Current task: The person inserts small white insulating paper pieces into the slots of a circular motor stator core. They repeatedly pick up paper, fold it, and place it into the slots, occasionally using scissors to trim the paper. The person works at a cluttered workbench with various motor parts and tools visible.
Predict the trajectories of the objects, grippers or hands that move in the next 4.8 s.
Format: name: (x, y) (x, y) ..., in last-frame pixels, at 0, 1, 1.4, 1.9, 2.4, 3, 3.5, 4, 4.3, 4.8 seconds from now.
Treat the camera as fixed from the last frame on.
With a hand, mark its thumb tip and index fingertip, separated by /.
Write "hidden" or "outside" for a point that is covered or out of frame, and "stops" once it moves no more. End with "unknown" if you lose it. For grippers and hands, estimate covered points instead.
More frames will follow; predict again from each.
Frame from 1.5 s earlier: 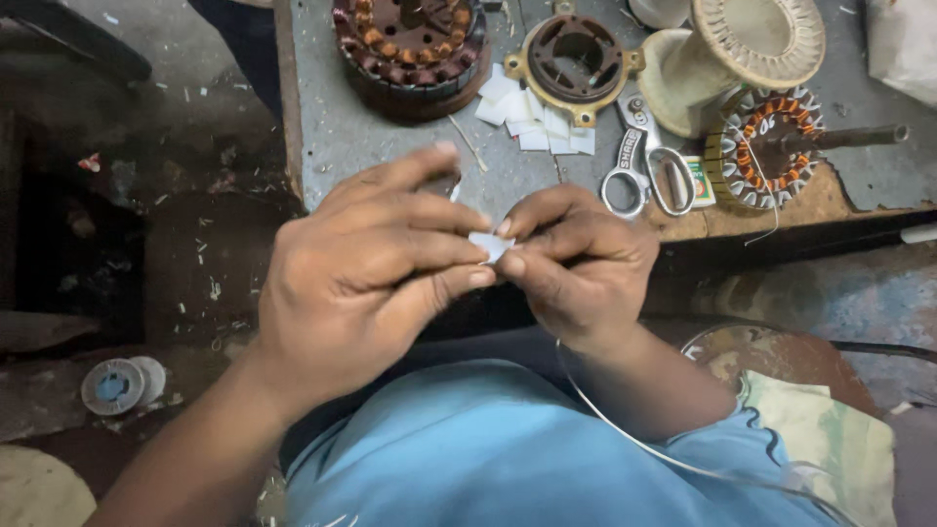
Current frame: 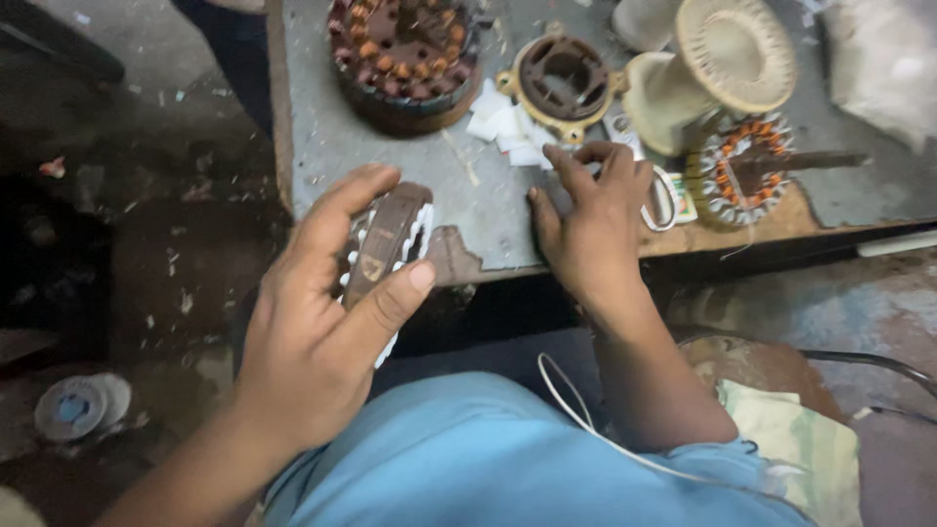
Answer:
stator core with white paper liners: (388, 261) (384, 242) (378, 237) (681, 60) (743, 23) (760, 25) stops
dark copper-wound stator with shaft: (403, 47) (403, 47) (403, 47) (403, 47) (403, 47) outside outside outside outside outside
rusty slotted stator core: (410, 114) (410, 114) (410, 114) (410, 114) (410, 114) (454, 75) (712, 108) (698, 253) (684, 213) (668, 173)
left hand: (421, 278)/(386, 186) (418, 210)/(403, 153) (399, 181)/(395, 129) (390, 257)/(374, 218) (416, 33)/outside outside outside outside outside outside
right hand: (535, 196)/(548, 153) (540, 260)/(557, 210) (401, 351)/(420, 288) (720, 161)/(755, 107) (717, 101)/(755, 33) (433, 124)/(435, 91) (603, 118)/(582, 85) (584, 304)/(574, 255) (586, 300)/(583, 249) (556, 271)/(559, 209)

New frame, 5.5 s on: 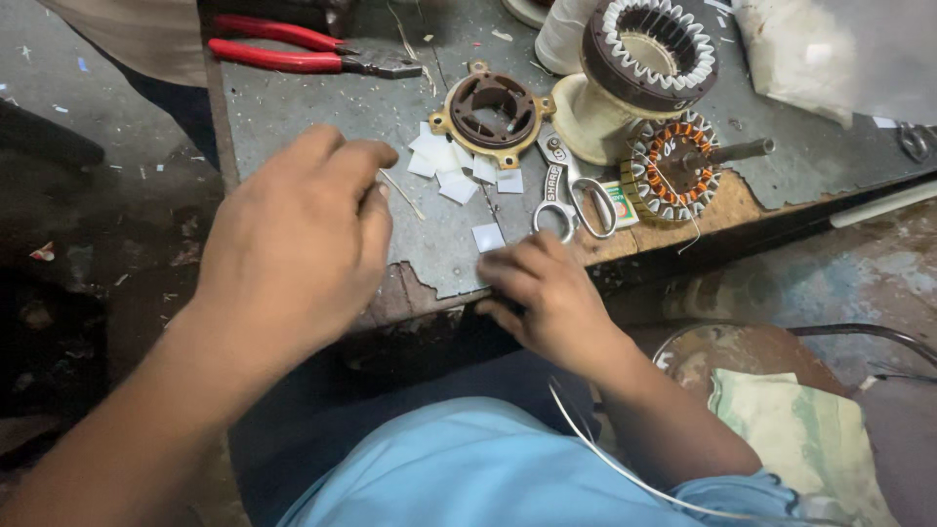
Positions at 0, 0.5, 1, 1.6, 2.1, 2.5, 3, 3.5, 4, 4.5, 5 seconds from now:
rusty slotted stator core: (459, 225) (350, 209) (418, 231) (334, 256) (283, 272) (235, 292) (214, 299) (277, 276) (260, 344) (229, 239) (261, 293)
small white paper piece: (488, 237) (465, 233) (438, 228) (416, 230) (385, 279) (377, 280) (394, 290) (395, 304) (384, 305) hidden hidden
small white paper piece: (457, 186) (457, 186) (457, 186) (457, 186) (457, 186) (457, 186) (457, 186) (457, 186) (457, 186) (457, 186) (471, 234)
left hand: (372, 201)/(379, 168) (398, 216)/(407, 178) (431, 236)/(443, 200) (427, 229)/(415, 206) (247, 211)/(262, 188) (207, 226)/(247, 222) (253, 237)/(274, 216) (317, 254)/(338, 230) (380, 406)/(298, 352) (339, 244)/(319, 213) (370, 252)/(383, 212)
right hand: (484, 315)/(484, 267) (498, 307)/(493, 278) (455, 243)/(474, 176) (449, 232)/(456, 232) (382, 293)/(397, 293) (356, 289)/(376, 294) (367, 311)/(366, 289) (369, 302)/(405, 225) (384, 347)/(400, 286) (479, 218)/(474, 180) (468, 256)/(475, 227)

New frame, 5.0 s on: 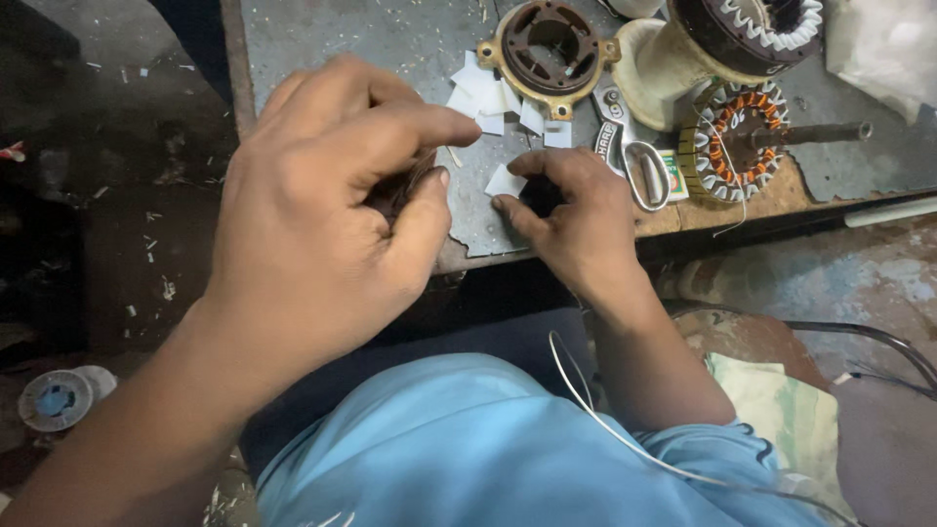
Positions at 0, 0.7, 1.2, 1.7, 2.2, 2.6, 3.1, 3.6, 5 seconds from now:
rusty slotted stator core: (398, 190) hidden hidden (340, 201) (353, 202) (369, 166) (419, 265) (428, 263) (491, 172)
small white paper piece: (504, 181) (526, 190) (502, 181) (398, 231) (402, 238) hidden hidden hidden hidden
left hand: (439, 175)/(470, 125) (486, 215)/(495, 186) (498, 217)/(482, 196) (338, 107)/(343, 92) (368, 124)/(351, 91) (385, 156)/(374, 108) (432, 293)/(323, 160) (430, 274)/(298, 160) (464, 235)/(502, 192)
right hand: (507, 205)/(522, 173) (541, 221)/(552, 191) (523, 200)/(541, 202) (407, 237)/(427, 241) (405, 263)/(417, 233) (406, 241)/(471, 136) (451, 257)/(471, 215) (478, 247)/(483, 223) (525, 240)/(532, 207)

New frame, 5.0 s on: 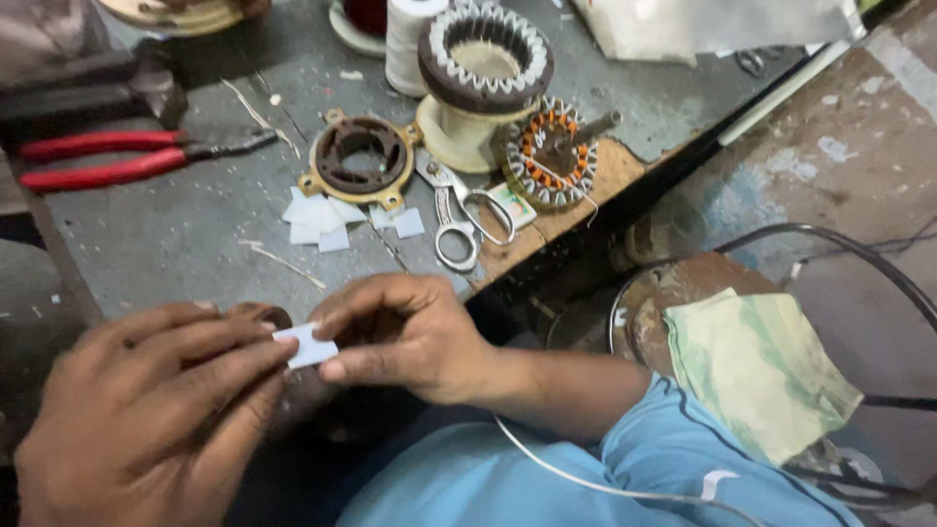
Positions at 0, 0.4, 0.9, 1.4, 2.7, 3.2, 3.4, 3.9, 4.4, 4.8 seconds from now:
rusty slotted stator core: (266, 337) (225, 388) (231, 384) (211, 387) (163, 441) (175, 418) (185, 409) (181, 431) (181, 420) (182, 438)
large metal scissors: (457, 209) (457, 209) (469, 194) (499, 224) (402, 280) (370, 290) (373, 297) (364, 348) (437, 300) (409, 162)
small white paper piece: (306, 346) (235, 352) (206, 324) (214, 297) (102, 340) (121, 349) (132, 333) (210, 391) (186, 367) (206, 370)
left hand: (279, 400)/(284, 349) (261, 361)/(235, 309) (184, 362)/(179, 340) (198, 298)/(163, 274) (114, 369)/(48, 349) (112, 353)/(67, 315) (128, 361)/(81, 320) (187, 380)/(176, 366) (183, 371)/(149, 362) (156, 379)/(153, 393)
right hand: (334, 370)/(328, 337) (360, 281)/(378, 229) (499, 218)/(519, 219) (475, 336)/(486, 309) (400, 347)/(423, 300) (372, 370)/(407, 319) (377, 400)/(406, 326) (401, 391)/(410, 338) (411, 357)/(441, 305) (417, 195)/(456, 185)

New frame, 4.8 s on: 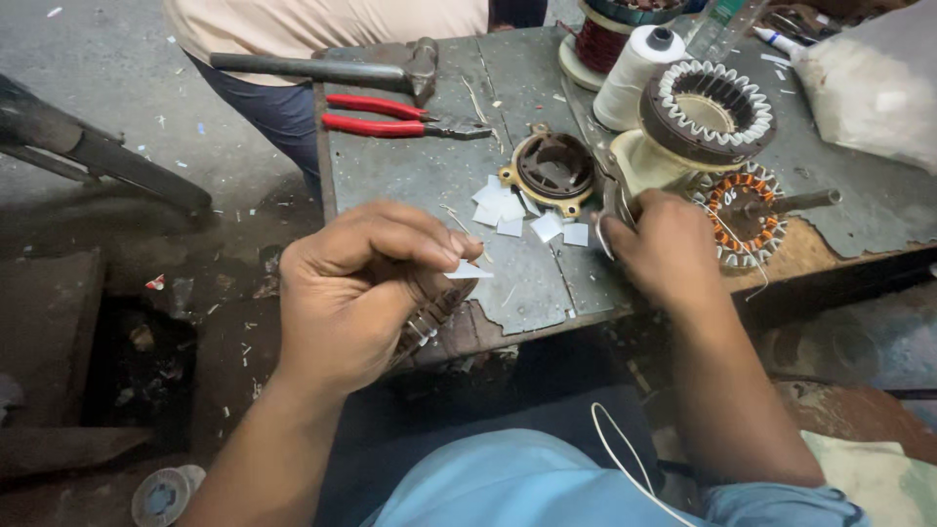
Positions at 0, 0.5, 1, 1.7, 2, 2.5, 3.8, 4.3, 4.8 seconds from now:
rusty slotted stator core: (435, 310) (443, 310) hidden hidden hidden (407, 286) (418, 273) (449, 369) (448, 337)
large metal scissors: (611, 190) (585, 163) stops
small white paper piece: (468, 271) (486, 280) (497, 276) (489, 246) (492, 257) (499, 238) hidden (434, 321) hidden
left hand: (429, 265)/(441, 269) (441, 277)/(460, 279) (435, 283)/(471, 268) (464, 268)/(466, 251) (479, 272)/(470, 247) (454, 306)/(423, 217) (425, 247)/(415, 228) (489, 393)/(394, 385) (477, 351)/(436, 314)
right hand: (603, 221)/(641, 224) (517, 297)/(508, 261) (533, 245)/(567, 178) (506, 269)/(516, 266) (525, 250)/(532, 234) (517, 256)/(531, 262) (452, 310)/(495, 249) (486, 351)/(501, 301) (469, 336)/(487, 276)

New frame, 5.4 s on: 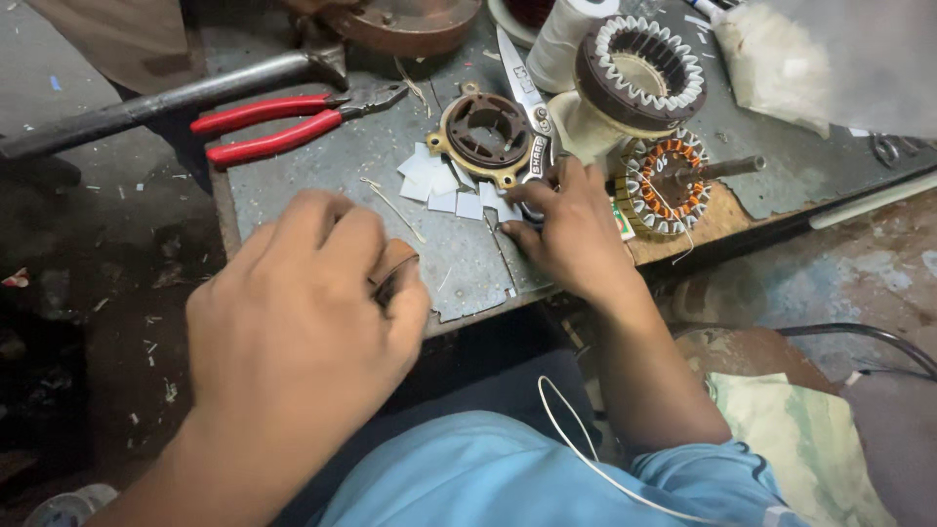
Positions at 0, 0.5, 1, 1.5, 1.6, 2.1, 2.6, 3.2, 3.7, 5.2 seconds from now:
rusty slotted stator core: (389, 272) (405, 276) (376, 286) (371, 319) (369, 326) (366, 327) (354, 296) (350, 290) (389, 300) (389, 300)
large metal scissors: (539, 129) (539, 129) (554, 142) (555, 167) (543, 190) (482, 275) (487, 285) (488, 287) (532, 260) (529, 178)
small white paper piece: (508, 211) (487, 256) (447, 255) (397, 234) (400, 233) (395, 246) (415, 273) (380, 247) (345, 221) (413, 246)
left hand: (418, 267)/(383, 262) (483, 301)/(469, 226) (438, 276)/(430, 230) (402, 255)/(385, 221) (403, 255)/(387, 217) (406, 259)/(374, 214) (426, 281)/(415, 259) (422, 287)/(420, 265) (369, 238)/(328, 204) (395, 248)/(375, 232)
right hand: (508, 232)/(513, 198) (517, 243)/(510, 233) (546, 207)/(577, 185) (565, 226)/(562, 219) (558, 302)/(552, 266) (489, 372)/(511, 280) (492, 347)/(517, 301) (488, 334)/(518, 303) (504, 341)/(542, 285) (522, 236)/(555, 247)

